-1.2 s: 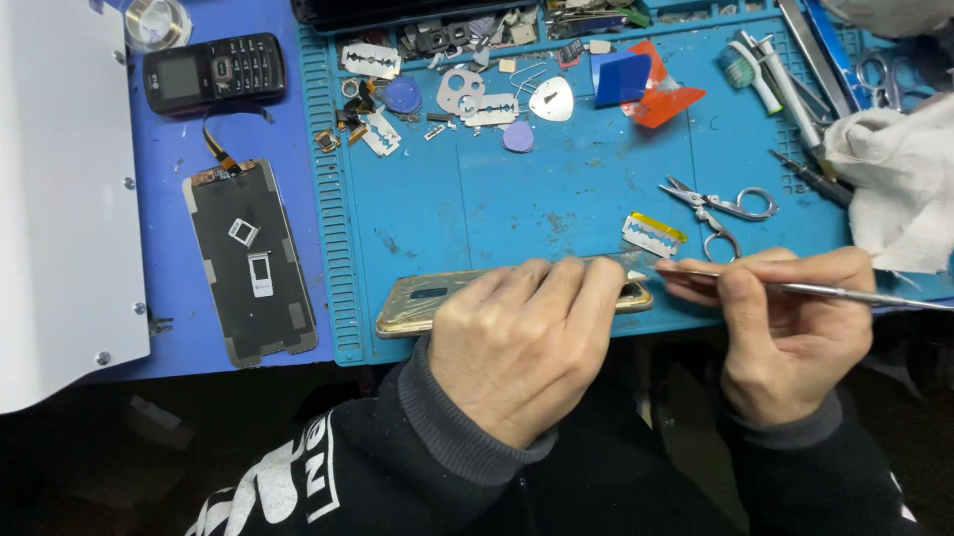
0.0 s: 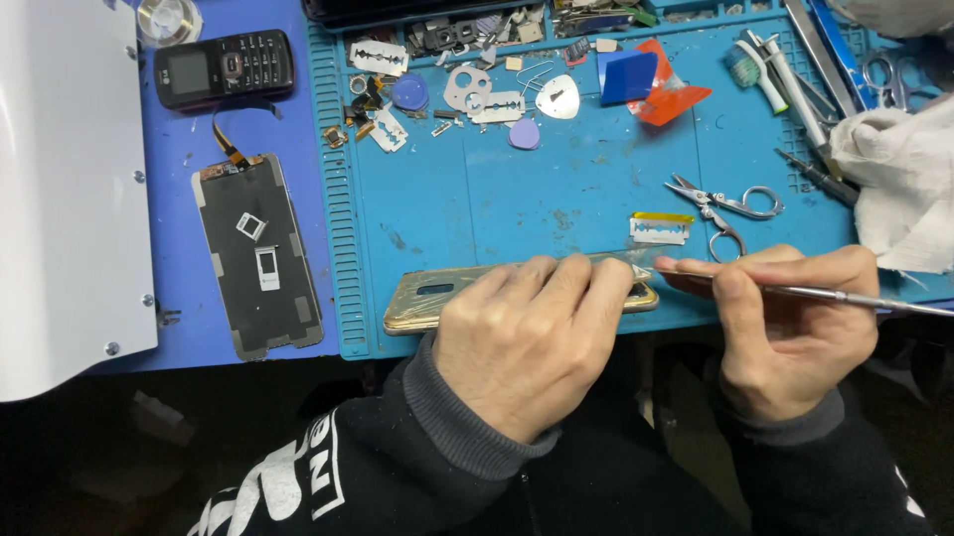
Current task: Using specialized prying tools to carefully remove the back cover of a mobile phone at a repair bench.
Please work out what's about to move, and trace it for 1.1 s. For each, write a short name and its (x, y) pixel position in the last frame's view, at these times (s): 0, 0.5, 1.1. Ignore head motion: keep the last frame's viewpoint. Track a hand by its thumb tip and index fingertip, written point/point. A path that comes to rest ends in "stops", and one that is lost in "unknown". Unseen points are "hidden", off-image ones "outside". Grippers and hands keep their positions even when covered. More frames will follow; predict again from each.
metal prying tool: (805, 292) (788, 288) (661, 379)
right hand: (723, 273)/(779, 268) (696, 257)/(756, 259) (619, 318)/(638, 294)

